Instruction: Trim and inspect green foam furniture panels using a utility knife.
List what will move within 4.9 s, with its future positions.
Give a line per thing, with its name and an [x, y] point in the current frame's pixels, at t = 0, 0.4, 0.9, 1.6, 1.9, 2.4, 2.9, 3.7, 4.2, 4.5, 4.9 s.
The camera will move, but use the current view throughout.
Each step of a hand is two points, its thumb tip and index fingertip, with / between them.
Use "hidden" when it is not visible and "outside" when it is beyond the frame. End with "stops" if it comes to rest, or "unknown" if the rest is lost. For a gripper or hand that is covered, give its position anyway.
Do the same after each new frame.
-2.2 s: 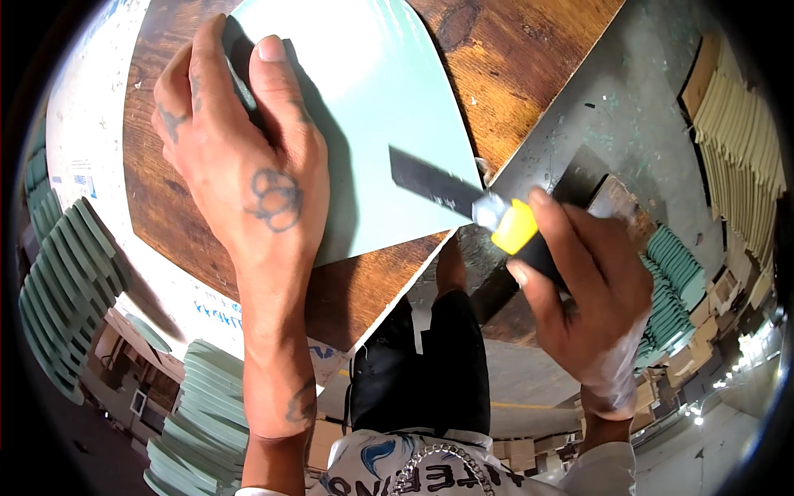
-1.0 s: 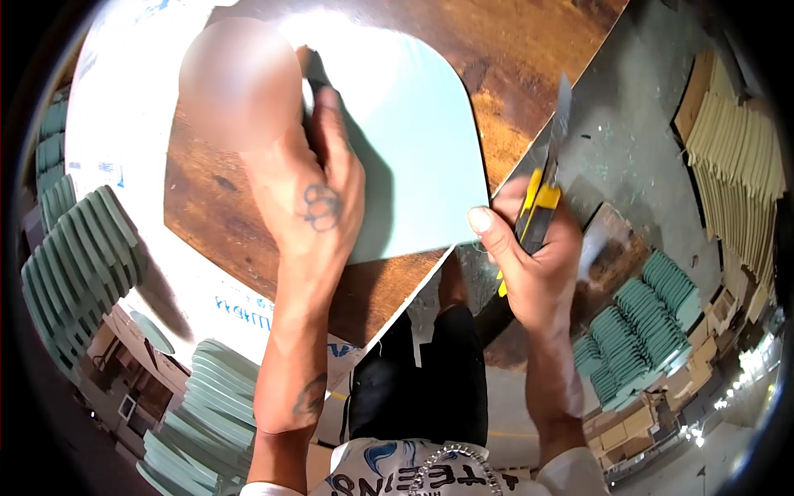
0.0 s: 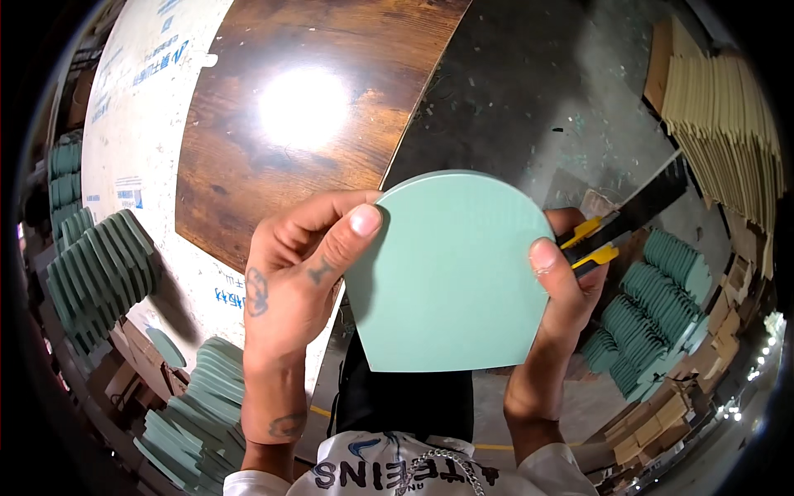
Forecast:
green arch-shaped panel: [449, 270] [499, 249] [505, 237] [436, 207] [441, 199] [435, 207] [406, 208] [385, 440] outside hidden hidden
yellow and black utility knife: [593, 242] [642, 240] [646, 245] [568, 262] [548, 302] [547, 333] [543, 290] [628, 375] [685, 467] hidden hidden
left hand: [369, 214]/[385, 197] [404, 293]/[399, 266] [379, 298]/[383, 292] [381, 343]/[423, 317] [419, 323]/[432, 319] [343, 335]/[376, 319] [341, 325]/[371, 325] [192, 461]/[231, 384] unknown
right hand: [527, 246]/[530, 230] [603, 237]/[598, 212] [611, 225]/[600, 212] [541, 236]/[535, 238] [513, 284]/[509, 293] [513, 320]/[517, 314] [493, 278]/[505, 271] [580, 393]/[588, 353] outside/[677, 456] unknown

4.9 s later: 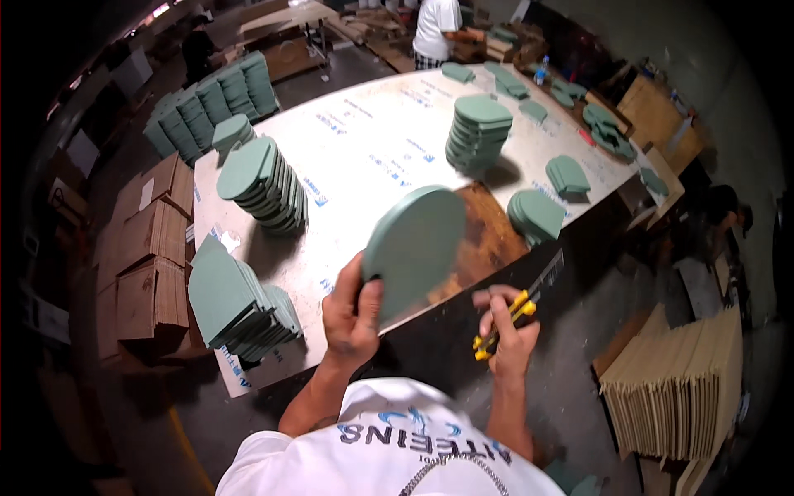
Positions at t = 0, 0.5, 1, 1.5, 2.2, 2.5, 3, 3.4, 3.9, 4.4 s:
green arch-shaped panel: [413, 252] [439, 282] [470, 270] [480, 239] [442, 283] [441, 290] [406, 286] [400, 267] [421, 293] [434, 289]
yellow and black utility knife: [519, 308] [518, 267] [556, 224] [577, 199] [521, 217] [520, 227] [530, 250] [502, 275] [489, 257] [518, 251]
left hand: [374, 284]/[372, 252] [405, 275]/[399, 238] [411, 253]/[424, 265] [409, 304]/[415, 303] [383, 272]/[389, 262] [380, 270]/[386, 272] [331, 224]/[353, 237] [317, 229]/[338, 227] [435, 313]/[410, 232] [327, 243]/[320, 221]
right hand: [495, 299]/[491, 292] [491, 266]/[490, 259] [527, 226]/[521, 223] [548, 209]/[541, 197] [493, 227]/[484, 228] [489, 238]/[480, 238] [516, 245]/[512, 236] [488, 278]/[464, 260] [456, 256]/[448, 263] [490, 247]/[481, 247]

